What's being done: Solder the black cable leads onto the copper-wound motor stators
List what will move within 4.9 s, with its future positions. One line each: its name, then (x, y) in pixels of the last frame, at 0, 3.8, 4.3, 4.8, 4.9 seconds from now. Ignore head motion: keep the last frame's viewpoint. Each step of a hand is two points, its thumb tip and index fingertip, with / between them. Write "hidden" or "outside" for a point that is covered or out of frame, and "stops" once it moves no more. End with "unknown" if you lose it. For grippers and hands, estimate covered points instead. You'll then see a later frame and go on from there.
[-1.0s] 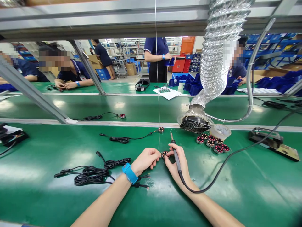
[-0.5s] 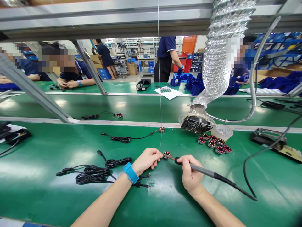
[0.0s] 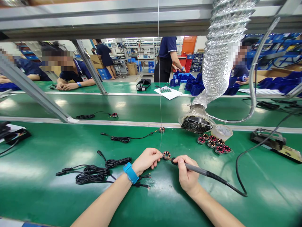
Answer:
soldering iron: (193, 168) (174, 153) stops
copper-wound motor stator: (167, 155) (170, 152) stops
right hand: (180, 159)/(174, 164) (169, 158)/(169, 141) stops

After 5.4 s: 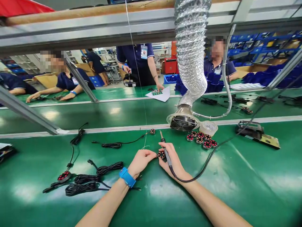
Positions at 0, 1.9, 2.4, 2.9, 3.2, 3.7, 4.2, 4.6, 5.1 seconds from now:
soldering iron: (168, 156) (167, 151) (167, 151) (168, 153) (167, 157) (189, 149) (188, 148) (187, 149) (188, 150)
copper-wound motor stator: (161, 154) (161, 151) (161, 151) (162, 152) (161, 153) (164, 152) (159, 151) (156, 143) (155, 139)
bundled black cable: (109, 168) hidden hidden hidden hidden hidden (124, 165) (118, 167) (119, 167)
right hand: (162, 158)/(159, 145) (162, 151)/(162, 139) (163, 149)/(162, 139) (159, 149)/(161, 141) (160, 151)/(160, 148) (187, 140)/(183, 137) (186, 137)/(183, 134) (186, 138)/(183, 136) (184, 140)/(182, 137)

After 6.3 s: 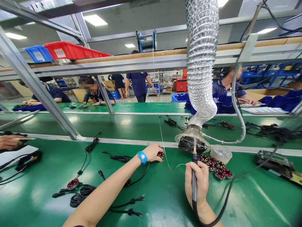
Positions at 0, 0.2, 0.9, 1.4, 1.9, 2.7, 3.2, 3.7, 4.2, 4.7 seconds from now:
soldering iron: (194, 178) (193, 180) (192, 178) (191, 181) (190, 181) (187, 183) (186, 183) (185, 183) (184, 184) (182, 179)
copper-wound motor stator: (161, 155) (158, 140) (126, 136) stops
copper-wound motor stator with red base: (73, 184) (73, 184) (73, 184) (73, 184) (73, 184) (73, 184) (106, 177) (135, 170) (161, 164) (165, 167)
bundled black cable: (127, 182) (129, 170) (138, 154) (142, 149) (130, 145) (105, 137) stops
bundled black cable: (121, 158) (117, 158) (143, 146) (143, 146) (134, 143) (108, 133) stops
bundled black cable: (92, 146) (92, 146) (92, 146) (92, 146) (92, 146) (92, 146) (92, 146) (91, 147) (126, 153) (129, 152)
left hand: (162, 162)/(164, 155) (160, 146)/(161, 141) (160, 130)/(158, 124) (141, 153)/(140, 150) (139, 127)/(138, 122) (153, 163)/(154, 162) (87, 179)/(86, 175) (96, 159)/(95, 159) (167, 168)/(161, 164) (159, 164)/(163, 163)
right hand: (189, 167)/(188, 165) (187, 168)/(186, 165) (186, 169)/(184, 166) (184, 170)/(184, 167) (184, 170)/(183, 167) (179, 175)/(180, 170) unknown

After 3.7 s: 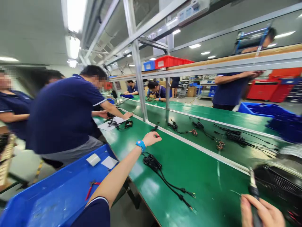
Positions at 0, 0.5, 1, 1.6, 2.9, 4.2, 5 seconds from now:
soldering iron: (261, 214) (258, 214) (252, 206) (239, 196) (237, 195) (239, 196) (270, 213)
copper-wound motor stator with red base: (187, 163) (216, 174) (220, 180) (221, 180) (225, 185) (234, 192) (226, 185)
bundled black cable: (154, 129) (178, 144) (181, 145) (185, 146) (188, 147) (192, 149) (188, 148)
thin solder wire: (218, 167) (218, 167) (218, 167) (218, 167) (218, 167) (230, 160) (204, 147)
left hand: (160, 138)/(158, 138) (223, 181)/(215, 173) (212, 172)/(218, 174) (218, 177)/(216, 180) (213, 174)/(219, 175) (228, 188)/(232, 191) (213, 170)/(213, 173)

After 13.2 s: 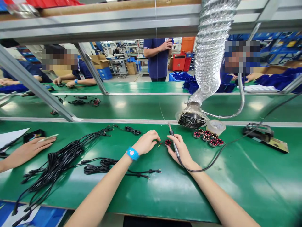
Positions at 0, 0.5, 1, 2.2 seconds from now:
soldering iron: (175, 146) (175, 146) (175, 145) (187, 157)
right hand: (170, 146)/(168, 137) (170, 146)/(167, 137) (170, 146)/(168, 137) (177, 149)/(174, 152)

